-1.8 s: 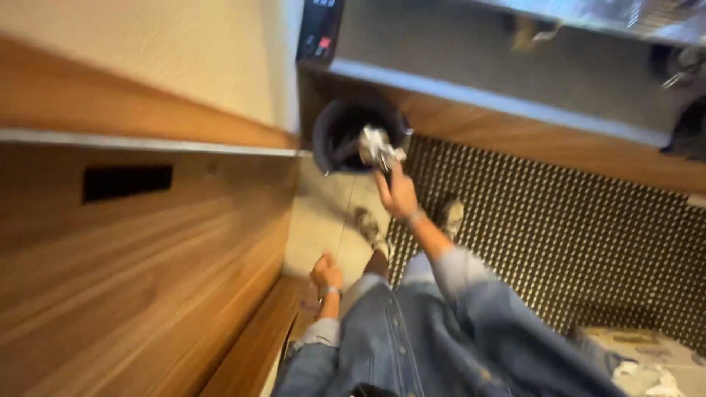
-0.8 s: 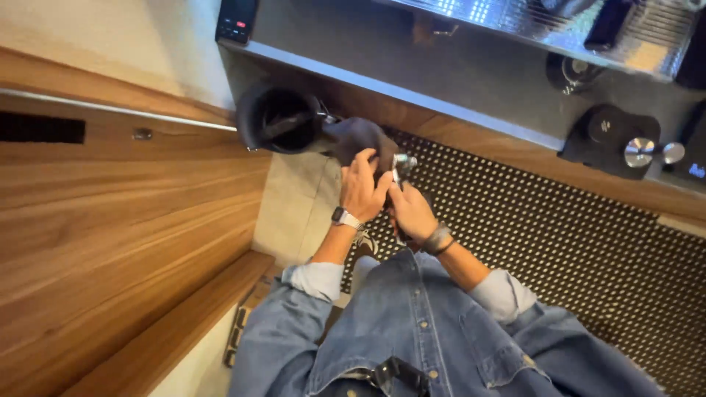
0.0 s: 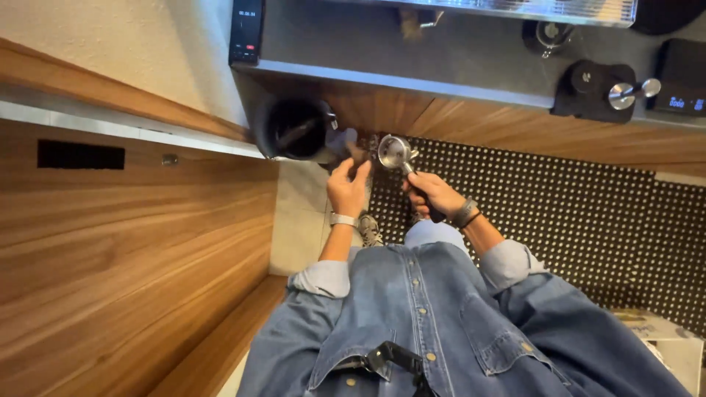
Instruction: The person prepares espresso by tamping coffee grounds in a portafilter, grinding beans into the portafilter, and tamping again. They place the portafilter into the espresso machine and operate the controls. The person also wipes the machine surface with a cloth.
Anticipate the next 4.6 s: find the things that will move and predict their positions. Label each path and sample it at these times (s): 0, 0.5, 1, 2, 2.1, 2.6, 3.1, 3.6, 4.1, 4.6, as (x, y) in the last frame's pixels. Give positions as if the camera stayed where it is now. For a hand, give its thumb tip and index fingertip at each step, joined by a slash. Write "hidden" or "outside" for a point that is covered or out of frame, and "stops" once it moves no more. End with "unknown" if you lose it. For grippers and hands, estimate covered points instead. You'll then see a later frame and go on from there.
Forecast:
steel portafilter with black handle: (397, 157) (392, 151) (415, 156) (435, 160) (429, 160) (414, 154) (426, 148) (407, 157) (444, 151) (609, 112)
dark gray-brown cloth: (347, 148) (353, 134) (352, 143) (349, 146) (365, 151) (350, 140) (378, 141) (355, 133) (373, 148) (338, 133)
left hand: (367, 165)/(355, 160) (381, 164)/(372, 124) (375, 156)/(359, 146) (363, 160)/(364, 158) (361, 159)/(362, 156) (393, 171)/(364, 119) (369, 164)/(366, 156) (394, 172)/(378, 128) (370, 160)/(364, 148) (536, 145)/(518, 131)
right hand: (410, 174)/(406, 189) (389, 173)/(405, 180) (428, 172)/(422, 188) (442, 176)/(435, 190) (437, 175)/(431, 188) (409, 172)/(419, 172) (436, 159)/(431, 174) (401, 172)/(413, 180) (439, 170)/(441, 185) (514, 139)/(512, 131)

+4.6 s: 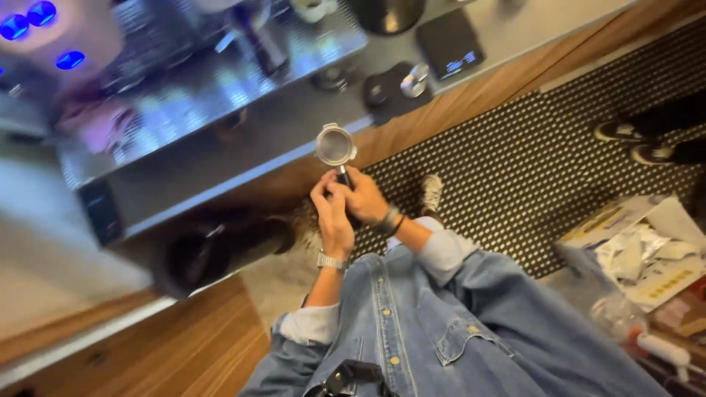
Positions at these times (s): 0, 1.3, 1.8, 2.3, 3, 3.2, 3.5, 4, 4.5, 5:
steel portafilter with black handle: (336, 150) outside outside outside outside outside outside outside stops
steel milk pitcher: hidden (263, 28) (263, 28) (263, 28) (263, 28) (263, 28) (263, 28) (263, 28) (239, 48) (206, 64)
left hand: (335, 185)/(328, 176) (385, 96)/(374, 93) (381, 93)/(367, 83) outside outside/(390, 8) outside outside (334, 130)/(302, 99) (220, 45)/(228, 47) (182, 80)/(189, 90)
right hand: (330, 184)/(330, 176) outside outside outside (520, 97)/(504, 89) (513, 98)/(502, 88) (497, 93)/(488, 80) (426, 95)/(409, 84) (300, 130)/(291, 125) (239, 35)/(251, 47)

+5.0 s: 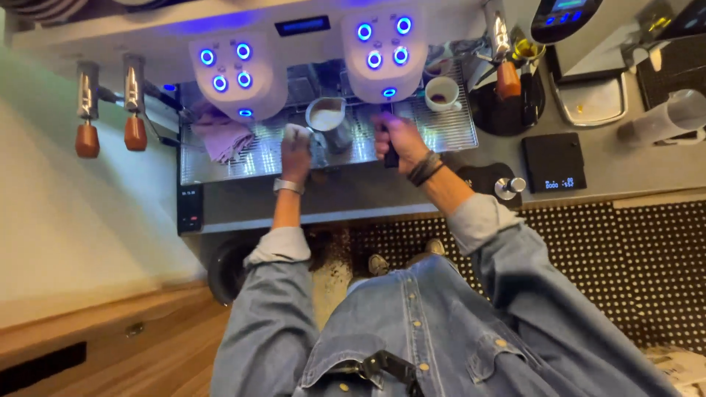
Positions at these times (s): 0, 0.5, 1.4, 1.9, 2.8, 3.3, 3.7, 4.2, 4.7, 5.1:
steel portafilter with black handle: (389, 130) (370, 136) (432, 129) (290, 252) (247, 259) (315, 267) (329, 274) (322, 282) (329, 307) (320, 291)
dark gray-brown cloth: (295, 252) (295, 252) (295, 252) (295, 252) (297, 259) (297, 263) (307, 296) (295, 284) (301, 318) (293, 301)
steel milk pitcher: (329, 121) (301, 122) stops
left hand: (303, 127)/(305, 136) (337, 132)/(340, 114) (388, 97)/(344, 54) (302, 301)/(295, 281) (278, 343)/(266, 328) (309, 267)/(306, 268) (288, 281)/(285, 277) (321, 304)/(287, 284) (306, 313)/(295, 309) (307, 321)/(283, 301)
right hand: (371, 114)/(378, 127) (361, 133)/(363, 146) (429, 170)/(440, 172) (318, 255)/(326, 270) (260, 282)/(269, 268) (328, 274)/(320, 292) (341, 280)/(341, 299) (329, 301)/(345, 300) (350, 310)/(356, 323) (335, 313)/(347, 296)

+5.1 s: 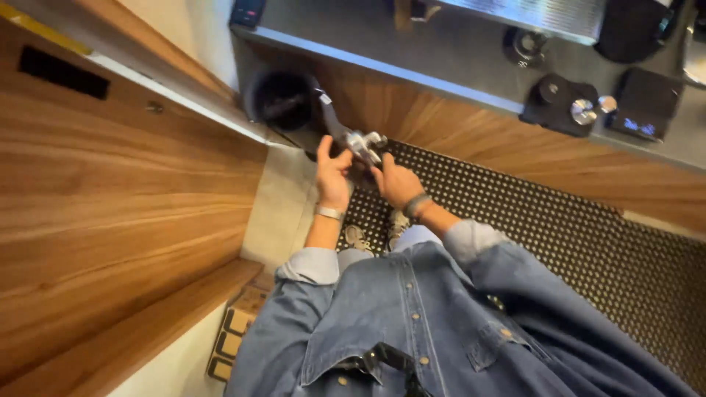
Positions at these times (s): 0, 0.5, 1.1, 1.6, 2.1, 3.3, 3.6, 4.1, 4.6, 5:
steel portafilter with black handle: (363, 148) (371, 149) (377, 147) (383, 165) (378, 153) (365, 153) (390, 137) (612, 80) (705, 68) outside
dark gray-brown cloth: (342, 137) (342, 138) (339, 125) (323, 150) (340, 130) (332, 131) (344, 160) (342, 119) stops
left hand: (348, 162)/(327, 140) (342, 161)/(333, 151) (363, 159)/(342, 125) (337, 170)/(334, 167) (365, 160)/(355, 137) (348, 163)/(339, 136) (334, 184)/(321, 171) (487, 162)/(486, 151) (620, 40)/(611, 26) outside/(637, 3)
right hand: (370, 174)/(384, 166) (382, 170)/(387, 168) (371, 172)/(379, 183) (394, 180)/(392, 197) (379, 179)/(393, 179) (368, 178)/(382, 178) (389, 166)/(395, 170) (615, 110)/(611, 108) (702, 86)/(701, 96) outside

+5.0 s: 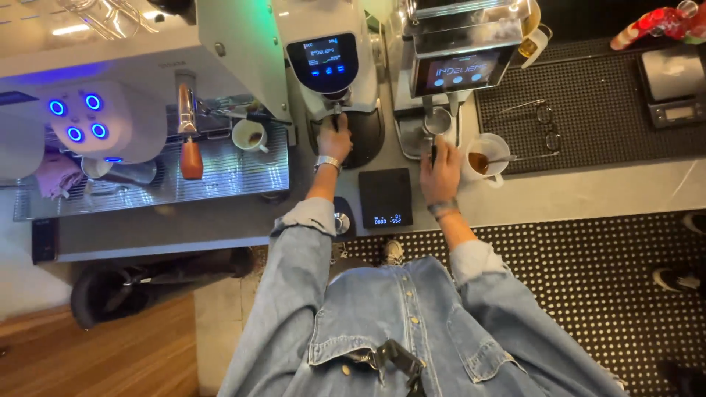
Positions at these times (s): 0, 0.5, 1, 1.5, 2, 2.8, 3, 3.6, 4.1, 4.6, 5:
steel portafilter with black handle: (335, 104) (339, 116) (406, 183) (406, 182) (409, 180) (341, 267) (321, 266) (326, 247) (320, 244) (322, 246) (317, 237)
shiny steel tamper: (341, 223) (341, 223) (341, 223) (341, 223) (341, 223) (341, 223) (341, 223) (331, 218) (323, 232) (328, 235) (323, 225)
left hand: (343, 115)/(339, 120) (346, 138)/(332, 145) (393, 197)/(382, 184) (359, 164)/(356, 154) (392, 195)/(380, 181) (317, 300)/(308, 291) (302, 297)/(295, 292) (322, 266)/(312, 268) (313, 276)/(316, 264) (317, 274)/(319, 266) (315, 260)/(316, 254)
right hand: (422, 156)/(437, 139) (420, 184)/(420, 170) (435, 189)/(426, 185) (431, 229)/(428, 219) (417, 235)/(409, 216) (305, 200)/(281, 259) (309, 185)/(291, 219) (315, 220)/(320, 211) (318, 239)/(324, 226) (328, 240)/(332, 236) (334, 249)/(328, 238)

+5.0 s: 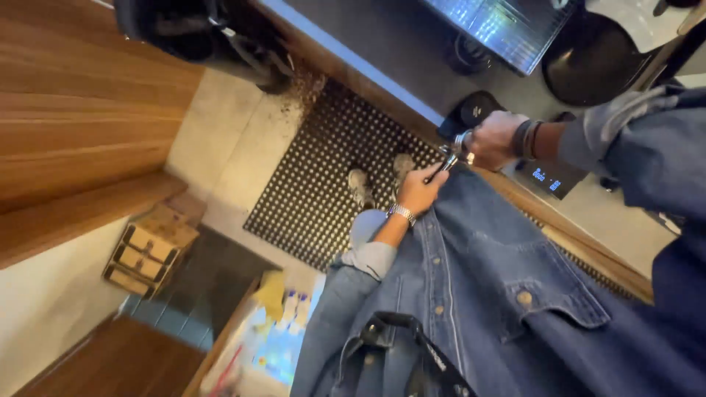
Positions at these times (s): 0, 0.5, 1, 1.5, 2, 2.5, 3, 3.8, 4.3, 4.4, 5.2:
steel portafilter with black handle: (455, 153) (462, 159) (452, 154) (449, 160) (454, 84) outside outside outside stops
shiny steel tamper: (467, 144) (470, 153) (460, 144) (489, 150) (499, 152) stops
left hand: (444, 176)/(438, 168) (444, 184)/(440, 175) (443, 179)/(436, 173) (439, 184)/(423, 183) (425, 125)/(416, 116) outside outside outside outside outside (630, 172)/(613, 155)
right hand: (468, 179)/(467, 163) (477, 162)/(493, 147) (462, 160)/(446, 148) (484, 160)/(496, 146) (427, 143)/(415, 143) outside outside outside (520, 81)/(484, 80) (492, 114)/(448, 143) (590, 272)/(589, 257)

